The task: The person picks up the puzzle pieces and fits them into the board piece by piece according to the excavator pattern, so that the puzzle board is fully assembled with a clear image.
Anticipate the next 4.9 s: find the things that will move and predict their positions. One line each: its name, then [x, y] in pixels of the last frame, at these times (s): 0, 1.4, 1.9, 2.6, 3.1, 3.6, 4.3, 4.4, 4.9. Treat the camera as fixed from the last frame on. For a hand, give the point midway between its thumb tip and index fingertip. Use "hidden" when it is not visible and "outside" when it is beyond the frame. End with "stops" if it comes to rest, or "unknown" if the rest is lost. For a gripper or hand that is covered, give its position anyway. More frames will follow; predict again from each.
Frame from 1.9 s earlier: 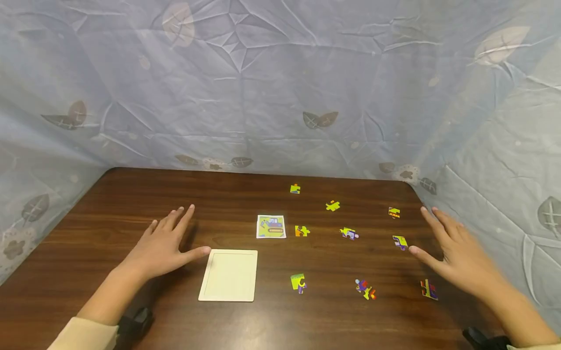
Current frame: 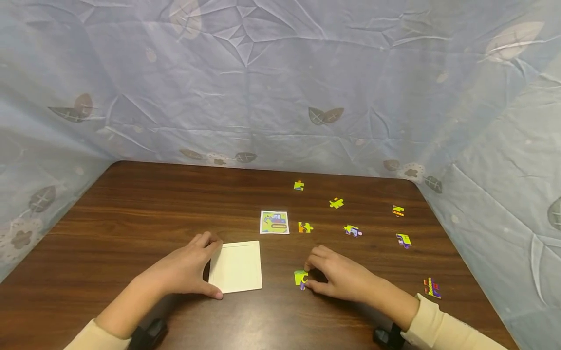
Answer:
square wooden puzzle board: [236, 266] [291, 282] [295, 285] stops
green corner puzzle piece with excavator arm: [302, 279] [291, 272] [283, 268] stops
left hand: [224, 268] [276, 279] stops
right hand: [305, 277] [295, 270] [286, 270] [283, 265] [283, 267] [283, 267] [309, 266] [320, 260] [355, 234]

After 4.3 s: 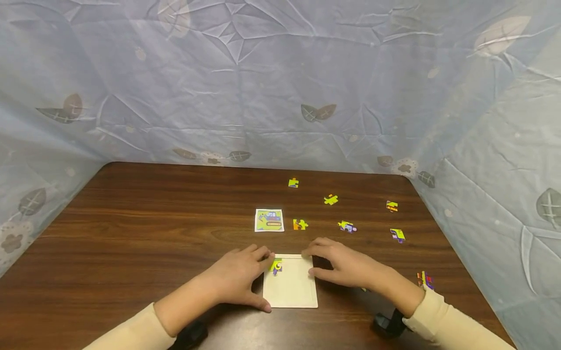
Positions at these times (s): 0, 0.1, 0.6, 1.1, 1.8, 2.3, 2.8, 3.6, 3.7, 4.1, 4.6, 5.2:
puzzle piece with purple cab front: [347, 227] [347, 227] [347, 227] [347, 226] [349, 217] [335, 218] [315, 240] [290, 264] stops
right hand: [304, 262] [315, 256] [350, 229] [349, 228] [354, 220] [341, 222] [321, 243] [294, 265] [294, 266] [293, 268] [293, 268] [288, 268]

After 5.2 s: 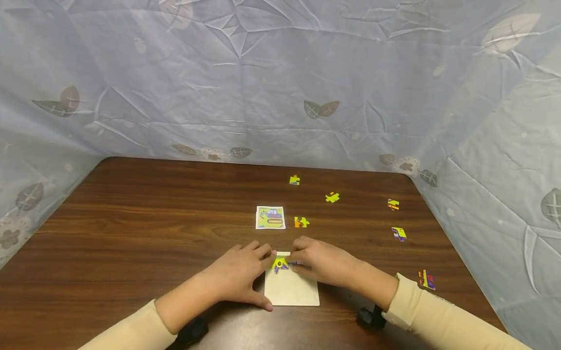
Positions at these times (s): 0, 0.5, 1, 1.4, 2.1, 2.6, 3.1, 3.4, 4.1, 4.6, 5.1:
green corner puzzle piece with cab window: [399, 233] [399, 233] [399, 233] [399, 233] [399, 233] [399, 233] [399, 231] [400, 232] [406, 227] [400, 215] [373, 226]
right hand: [289, 265] [289, 268] [290, 269] [306, 261] [371, 235] [394, 233] [397, 234] [398, 235] [405, 228] [400, 220] [372, 230]

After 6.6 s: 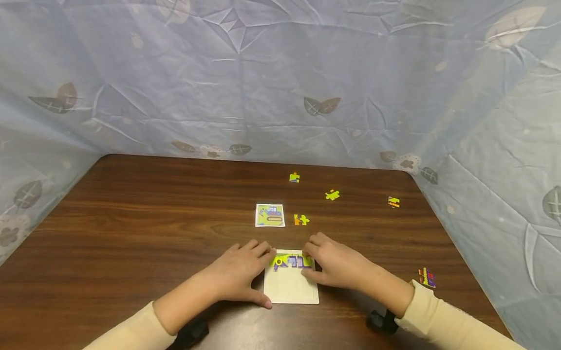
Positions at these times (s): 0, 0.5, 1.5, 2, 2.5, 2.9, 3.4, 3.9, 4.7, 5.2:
green puzzle piece with orange bucket: [302, 220] [302, 220] [302, 220] [302, 220] [302, 220] [302, 219] [301, 220] [301, 218] [297, 213] [288, 235]
right hand: [304, 264] [303, 266] [303, 265] [303, 264] [309, 231] [304, 221] [303, 221] [303, 220] [302, 217] [292, 238]

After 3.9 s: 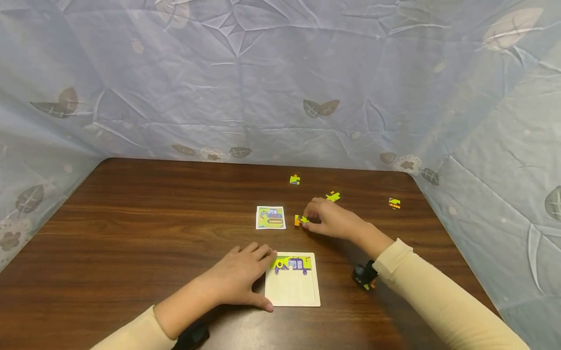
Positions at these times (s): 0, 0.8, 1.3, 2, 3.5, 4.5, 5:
green puzzle piece with orange bucket: [302, 221] [298, 216] [289, 237] [279, 274] stops
right hand: [304, 223] [302, 219] [293, 240] [282, 274] [277, 282] [283, 278] [322, 233]

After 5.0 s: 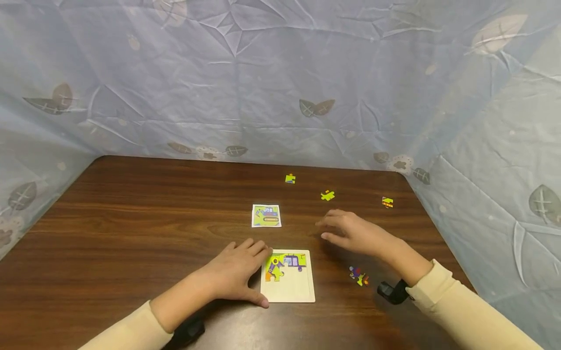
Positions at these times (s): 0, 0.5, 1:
right hand: [317, 231] [312, 198] [303, 185]

